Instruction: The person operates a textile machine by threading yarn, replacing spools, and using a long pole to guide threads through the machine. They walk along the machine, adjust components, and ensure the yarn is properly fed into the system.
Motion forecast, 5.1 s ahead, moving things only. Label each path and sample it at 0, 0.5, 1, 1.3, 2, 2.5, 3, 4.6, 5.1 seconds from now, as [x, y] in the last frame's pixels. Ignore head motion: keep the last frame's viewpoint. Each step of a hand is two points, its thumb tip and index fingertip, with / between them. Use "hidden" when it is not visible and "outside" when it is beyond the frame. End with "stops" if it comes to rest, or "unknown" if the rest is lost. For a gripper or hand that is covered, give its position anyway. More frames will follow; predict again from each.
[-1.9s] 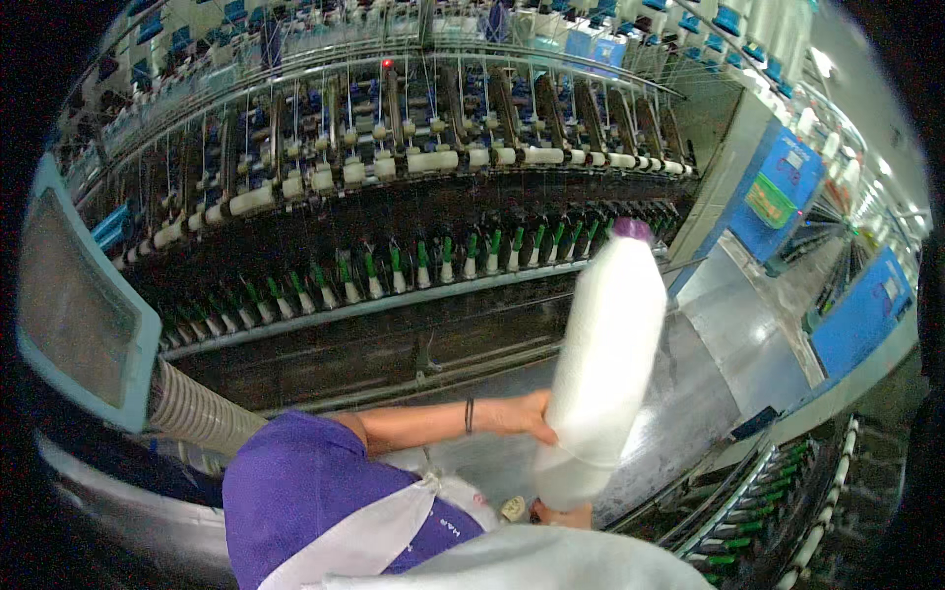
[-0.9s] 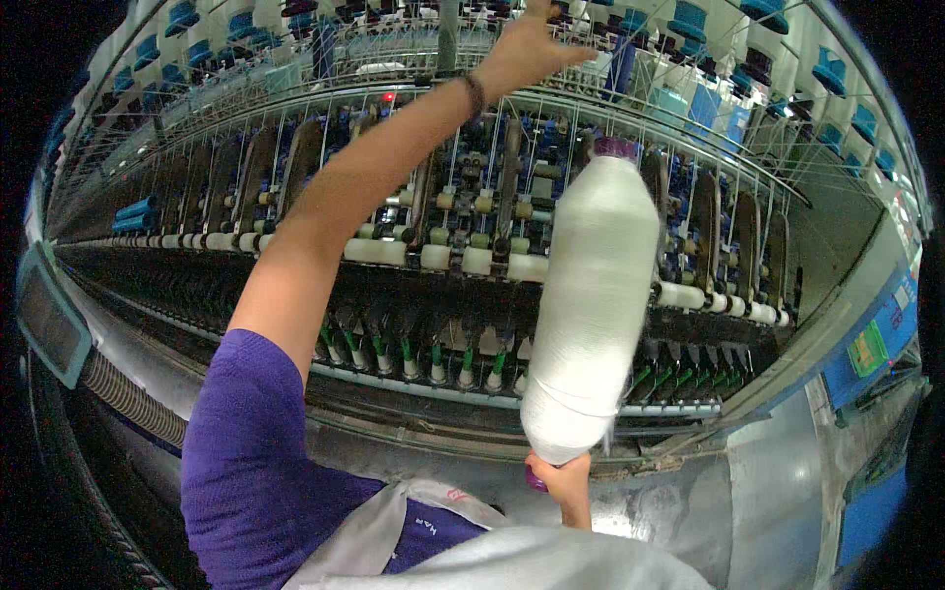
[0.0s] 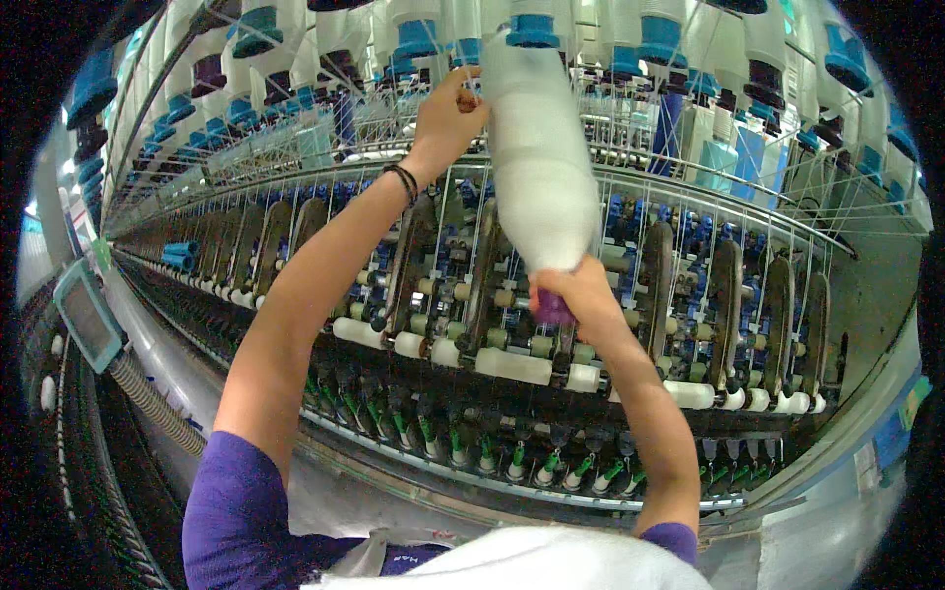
white roving bobbin with purple core: [540, 165] [528, 67] [539, 29] [541, 22] [543, 9] [544, 7] [543, 10] hidden hidden
left hand: [489, 105]/[479, 72] [460, 113]/[496, 73] [472, 77]/[501, 54] [498, 18]/[510, 4] outside outside outside [513, 192]/[514, 180] [529, 187]/[519, 202]
right hand: [536, 281]/[538, 275] [501, 100]/[528, 95] [505, 36]/[532, 26] [500, 36]/[530, 29] [503, 47]/[547, 35] [503, 49]/[548, 35] [502, 47]/[544, 41] [529, 37]/[536, 56] [527, 66]/[530, 66]

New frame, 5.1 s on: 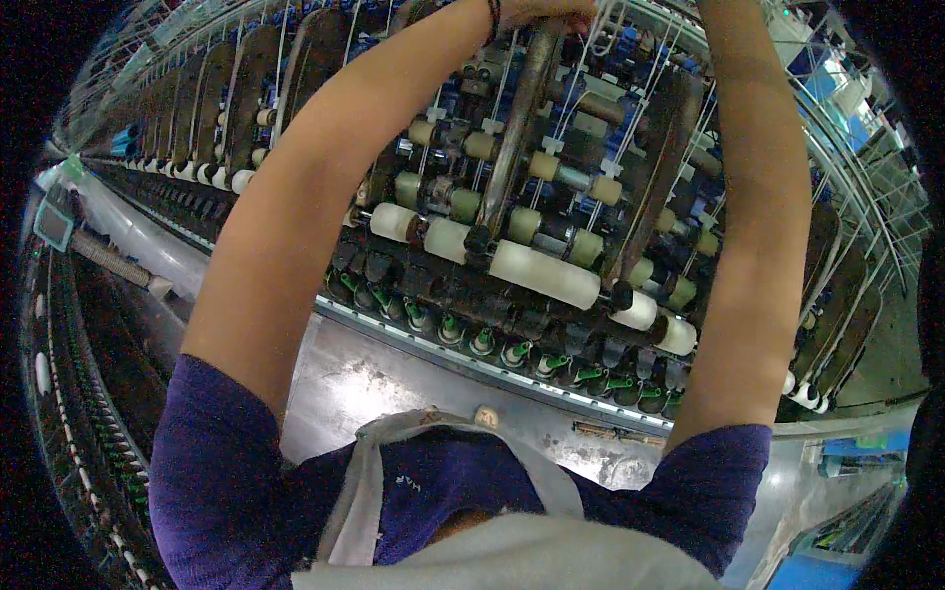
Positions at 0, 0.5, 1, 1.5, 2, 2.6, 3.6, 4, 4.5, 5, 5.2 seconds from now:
white roving strand: [602, 29] [656, 51] [657, 52] [655, 66] [496, 176] [594, 94] [609, 109] [453, 145] [425, 128] [423, 117] [461, 92]
left hand: [611, 18]/[591, 33] [634, 65]/[633, 41] [622, 42]/[625, 54] [612, 42]/[623, 58] [446, 37]/[479, 60] [602, 75]/[554, 102] [561, 115]/[549, 107] [451, 111]/[439, 111] [347, 26]/[387, 30] [404, 98]/[408, 85] [424, 69]/[439, 60]

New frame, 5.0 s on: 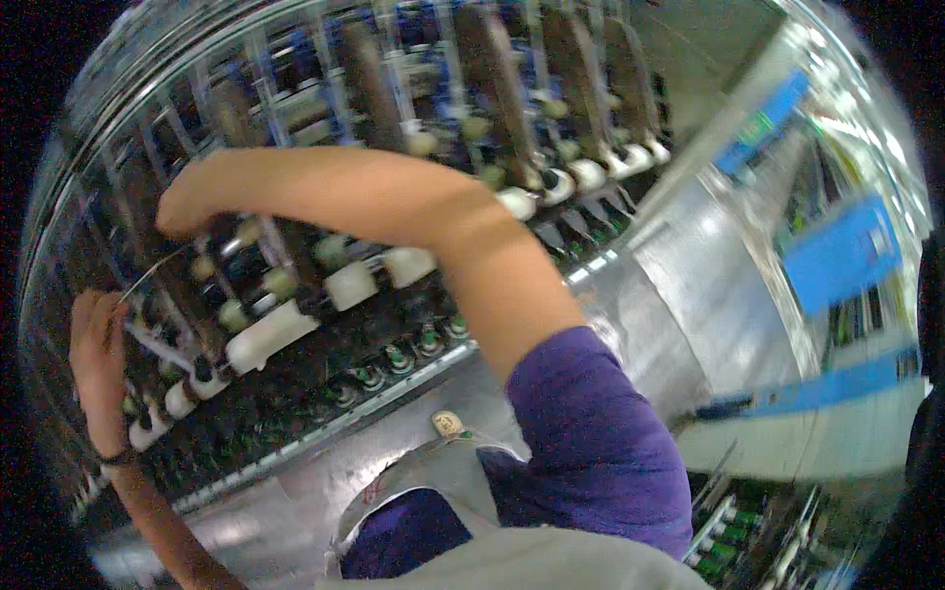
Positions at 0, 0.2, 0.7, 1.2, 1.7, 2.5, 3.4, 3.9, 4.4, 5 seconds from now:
white roving strand: [136, 310] [133, 271] [247, 330] [667, 434] hidden hidden hidden hidden hidden hidden
floor sweeper with long white pole: [672, 180] [672, 180] [672, 180] [672, 180] [672, 180] [657, 169] [722, 185] [753, 226] [769, 257] [752, 242]
left hand: [115, 313]/[110, 301] [103, 284]/[107, 264] [345, 318]/[353, 301] [670, 435]/[671, 424] [661, 243]/[649, 228] [666, 145]/[653, 151] [697, 195]/[693, 188] [728, 204]/[726, 202] [726, 248]/[723, 245] [732, 236]/[730, 235]
right hand: [185, 229]/[187, 227] [191, 234]/[188, 230] [496, 398]/[510, 345] [668, 428]/[662, 425] [695, 414]/[698, 398] [761, 274]/[761, 267] [745, 135]/[742, 130] [757, 157]/[759, 148] [752, 213]/[752, 208] [765, 203]/[765, 197]

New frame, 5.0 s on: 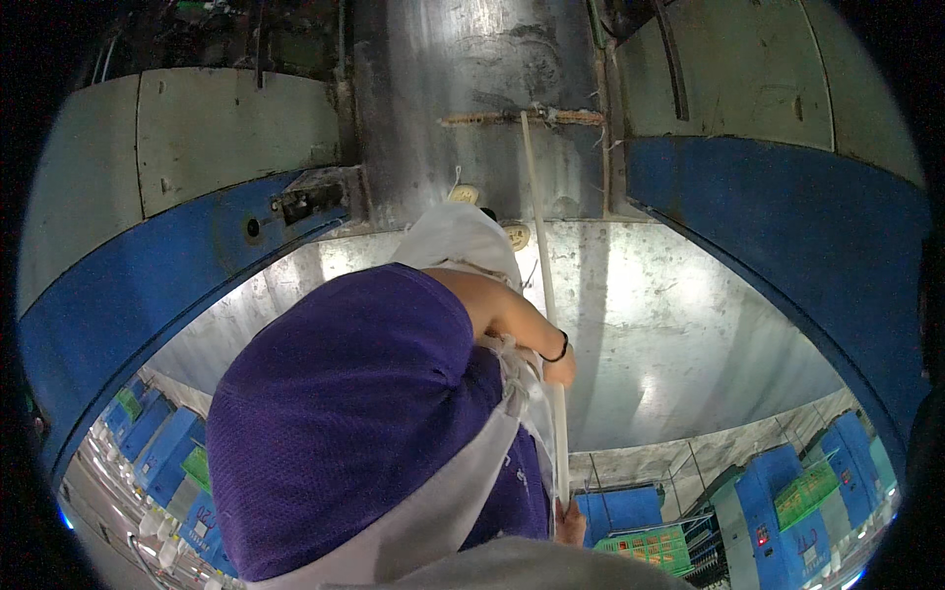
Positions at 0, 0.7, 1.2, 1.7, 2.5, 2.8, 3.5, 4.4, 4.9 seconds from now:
floor sweeper with long white pole: [548, 295] [512, 23] outside outside outside outside outside outside outside
right hand: [554, 506]/[561, 513] [566, 167]/[582, 173] outside/[535, 4] outside outside outside [523, 31]/[519, 42] [531, 9]/[530, 22] outside

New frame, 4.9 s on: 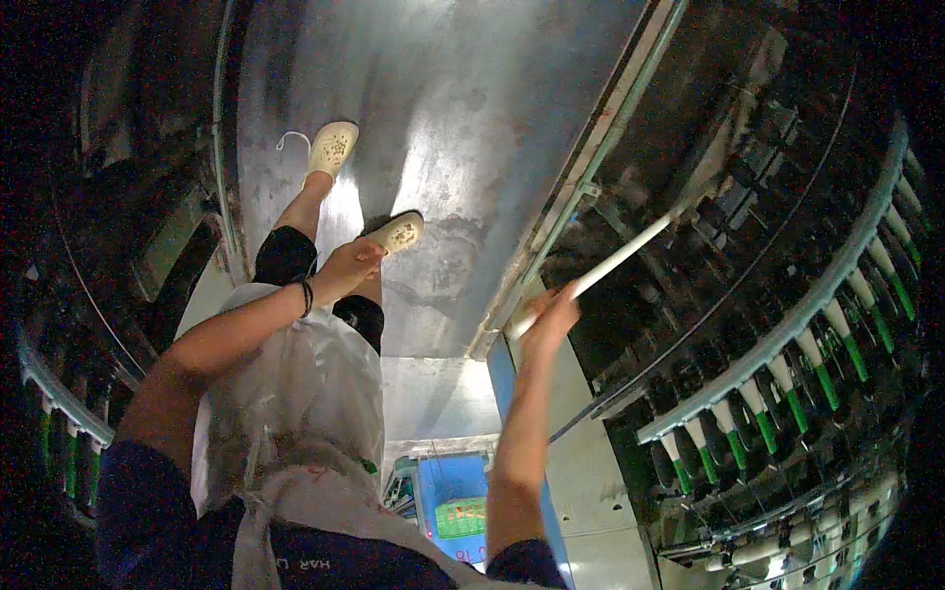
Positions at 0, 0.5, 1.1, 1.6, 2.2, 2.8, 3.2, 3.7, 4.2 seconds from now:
floor sweeper with long white pole: [620, 258] [543, 318] [574, 313] [572, 349] [572, 297] [603, 221] [612, 245] [508, 352] [525, 389]
left hand: [377, 262]/[380, 255] [380, 246]/[383, 246] [466, 339]/[466, 325] [562, 371]/[558, 344] [540, 348]/[544, 297] [605, 235]/[601, 203] [611, 249]/[606, 224] [528, 359]/[521, 337] [533, 400]/[531, 374]
right hand: [573, 289]/[554, 302] [421, 462]/[415, 459] [464, 414]/[448, 431] [427, 450]/[415, 474] [395, 431]/[387, 453] [436, 351]/[432, 363] [445, 367]/[438, 381] [359, 526]/[352, 530] [388, 498]/[386, 501]

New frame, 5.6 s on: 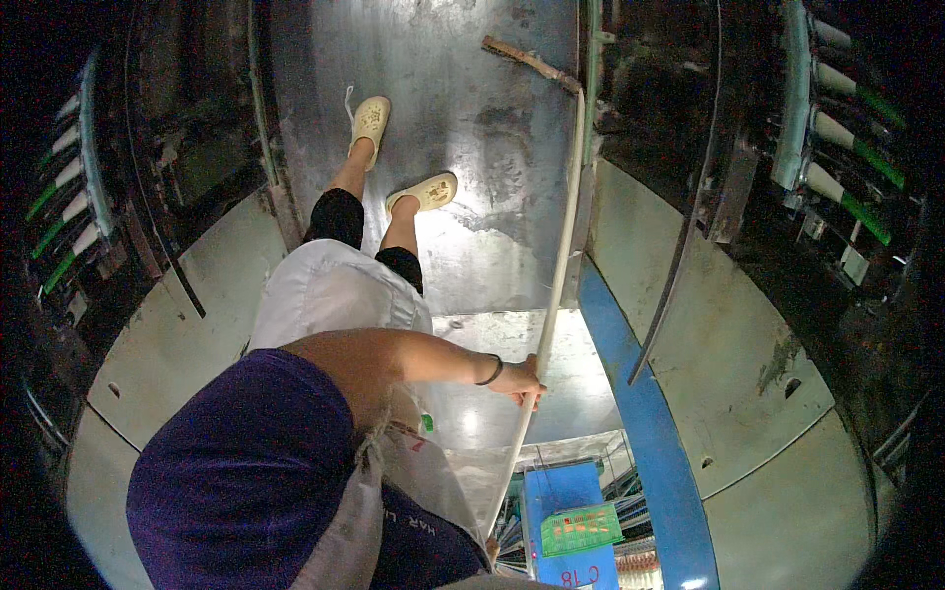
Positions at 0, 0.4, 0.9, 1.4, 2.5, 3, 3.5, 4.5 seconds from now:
floor sweeper with long white pole: [557, 295] [506, 271] [484, 218] [402, 172] [259, 3] outside hidden hidden
left hand: [546, 392]/[538, 369] [512, 423]/[496, 398] [495, 399]/[474, 372] [477, 265]/[462, 254] [253, 25]/[268, 23] outside outside unknown
right hand: [466, 529]/[472, 533] [491, 479]/[492, 481] [516, 424]/[507, 427] [563, 425]/[575, 422] outside outside unknown

